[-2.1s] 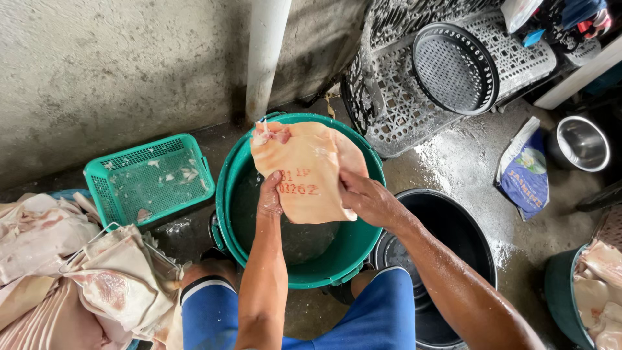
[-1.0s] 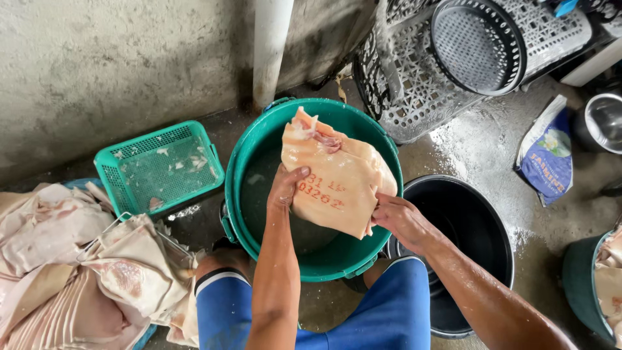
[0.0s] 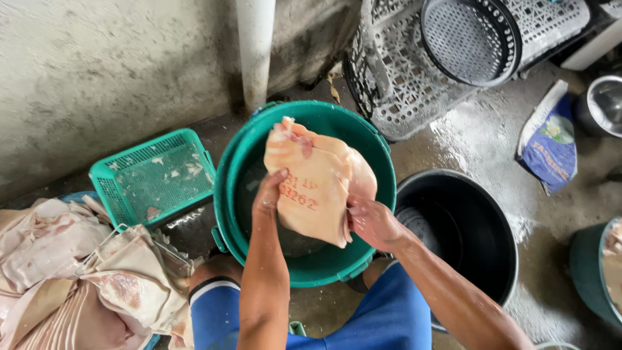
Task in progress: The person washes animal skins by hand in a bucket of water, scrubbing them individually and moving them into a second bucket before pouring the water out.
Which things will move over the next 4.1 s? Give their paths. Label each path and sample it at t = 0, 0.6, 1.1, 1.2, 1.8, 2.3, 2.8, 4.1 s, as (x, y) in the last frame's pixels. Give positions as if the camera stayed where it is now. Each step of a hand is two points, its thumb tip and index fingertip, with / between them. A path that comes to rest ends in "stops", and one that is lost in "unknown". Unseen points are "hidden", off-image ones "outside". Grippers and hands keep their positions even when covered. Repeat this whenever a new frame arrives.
stack of pale pig skins with red stamp: (314, 182) (305, 177) (282, 192) (287, 187) (300, 178) (304, 176) (311, 178) (321, 180)
left hand: (286, 173)/(292, 161) (277, 171)/(280, 160) (280, 166)/(294, 156) (278, 165)/(292, 156) (272, 160)/(291, 154) (275, 161)/(290, 159) (278, 161)/(296, 155) (286, 164)/(301, 159)
right hand: (354, 208)/(330, 201) (347, 190)/(324, 192) (306, 176)/(291, 172) (305, 180)/(296, 165) (321, 204)/(303, 175) (330, 195)/(326, 171) (337, 196)/(328, 159) (360, 193)/(347, 183)

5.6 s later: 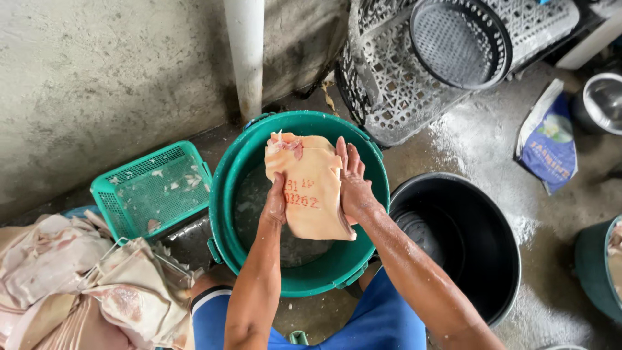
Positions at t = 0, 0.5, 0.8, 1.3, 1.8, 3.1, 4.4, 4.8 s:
stack of pale pig skins with red stamp: (308, 186) (301, 183) (302, 188) (271, 209) (283, 207) (288, 214) (312, 187) (315, 189)
left hand: (275, 174)/(298, 171) (272, 170)/(297, 165) (273, 171)/(300, 162) (260, 180)/(286, 166) (258, 180)/(284, 165) (265, 177)/(294, 170) (285, 171)/(285, 163) (284, 176)/(286, 164)
right hand: (350, 162)/(355, 138) (318, 179)/(323, 140) (308, 184)/(317, 148) (285, 220)/(283, 191) (275, 240)/(284, 206) (286, 253)/(285, 227) (349, 207)/(356, 210) (343, 206)/(335, 189)

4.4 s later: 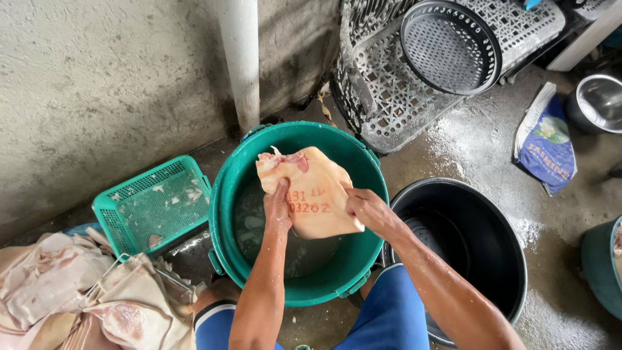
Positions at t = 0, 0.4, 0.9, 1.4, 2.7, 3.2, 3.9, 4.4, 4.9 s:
stack of pale pig skins with red stamp: (310, 192) (313, 193) (318, 201) (322, 206) (298, 202) (301, 196) (316, 203) (315, 210) (307, 211)
left hand: (283, 179)/(284, 170) (283, 183)/(284, 171) (298, 187)/(295, 181) (311, 193)/(306, 182) (268, 176)/(285, 166) (274, 178)/(287, 177) (300, 193)/(298, 184) (299, 196)/(300, 190) (302, 203)/(298, 202)
right hand: (346, 209)/(353, 211) (339, 208)/(332, 192) (350, 196)/(330, 193) (347, 207)/(329, 206) (289, 204)/(279, 210) (301, 188)/(288, 199) (307, 205)/(293, 208) (340, 196)/(344, 195) (341, 195)/(344, 203)

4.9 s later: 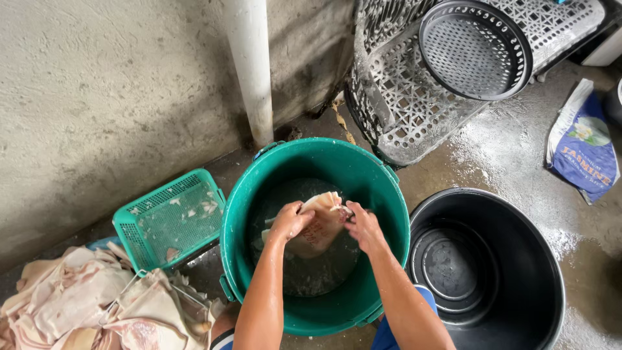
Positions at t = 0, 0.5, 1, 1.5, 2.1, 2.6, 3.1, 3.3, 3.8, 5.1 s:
stack of pale pig skins with red stamp: (317, 224) (325, 215) (325, 221) (330, 224) (323, 243) (328, 245) (317, 255) (332, 258) hidden (323, 238)
left hand: (312, 216)/(307, 215) (316, 217)/(309, 217) (313, 211)/(311, 211) (316, 218)/(316, 212) (315, 212)/(311, 218) (308, 229)/(309, 237) (309, 228)/(325, 233) (319, 226)/(328, 234) (314, 244)/(318, 250) (292, 236)/(307, 239)
right hand: (351, 208)/(355, 216) (353, 194)/(346, 200) (351, 199)/(338, 197) (349, 208)/(334, 210) (330, 228)/(322, 215) (327, 229)/(326, 219) (321, 242)/(319, 234) (344, 233)/(346, 226) (349, 219)/(351, 217) (345, 208)/(352, 203)

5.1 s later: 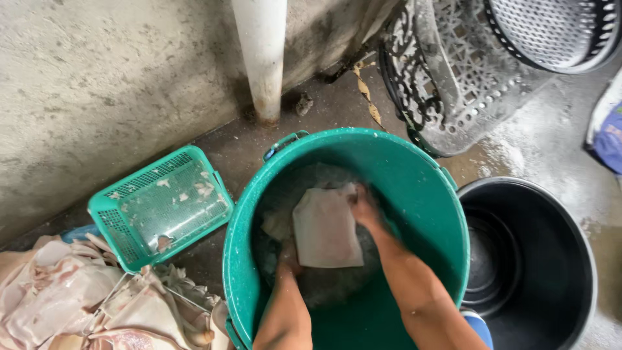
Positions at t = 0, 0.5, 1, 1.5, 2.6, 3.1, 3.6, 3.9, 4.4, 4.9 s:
stack of pale pig skins with red stamp: (325, 227) (328, 226) (309, 222) (307, 215) (333, 197) (338, 283) (329, 270) (329, 273) stops
left hand: (287, 227)/(304, 227) (316, 223)/(315, 225) (285, 213)/(294, 215) (284, 216)/(301, 215) (319, 225)/(315, 208) (324, 321)/(309, 302) (314, 302)/(290, 295) (313, 304)/(292, 301) stops
right hand: (352, 192)/(359, 184) (346, 209)/(364, 198) (331, 218)/(338, 206) (314, 215)/(307, 193) (365, 214)/(372, 209) (381, 291)/(382, 274) (377, 283)/(381, 266) (375, 284)/(382, 267) (379, 286)/(385, 266) (380, 287)/(386, 271)

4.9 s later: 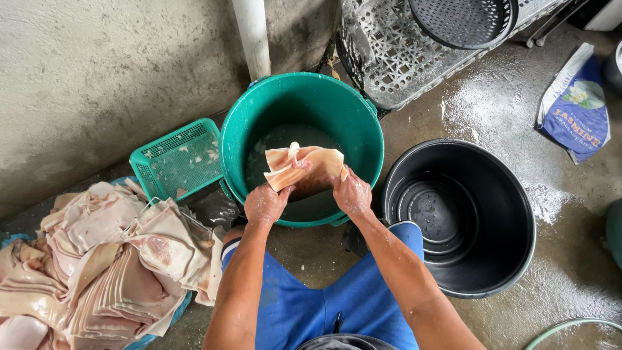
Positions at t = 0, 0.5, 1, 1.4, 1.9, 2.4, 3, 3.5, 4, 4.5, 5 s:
stack of pale pig skins with red stamp: (305, 170) (306, 169) (304, 170) (305, 170) (306, 168) (305, 167) (344, 144) (536, 154) (517, 187) (530, 188) (499, 158)
left hand: (292, 187)/(279, 191) (293, 187)/(280, 190) (293, 187)/(281, 188) (293, 187)/(280, 191) (294, 186)/(280, 190) (293, 186)/(280, 190) (325, 152)/(322, 143) (531, 138)/(526, 129) (518, 170)/(509, 162) (535, 182)/(536, 163) (493, 152)/(503, 130)
right hand: (335, 178)/(339, 170) (335, 178)/(340, 170) (334, 177)/(339, 167) (335, 176)/(339, 169) (335, 176)/(340, 168) (334, 176)/(340, 168) (375, 163)/(380, 155) (557, 180)/(568, 173) (532, 210)/(542, 214) (539, 212)/(550, 217) (508, 150)/(517, 146)

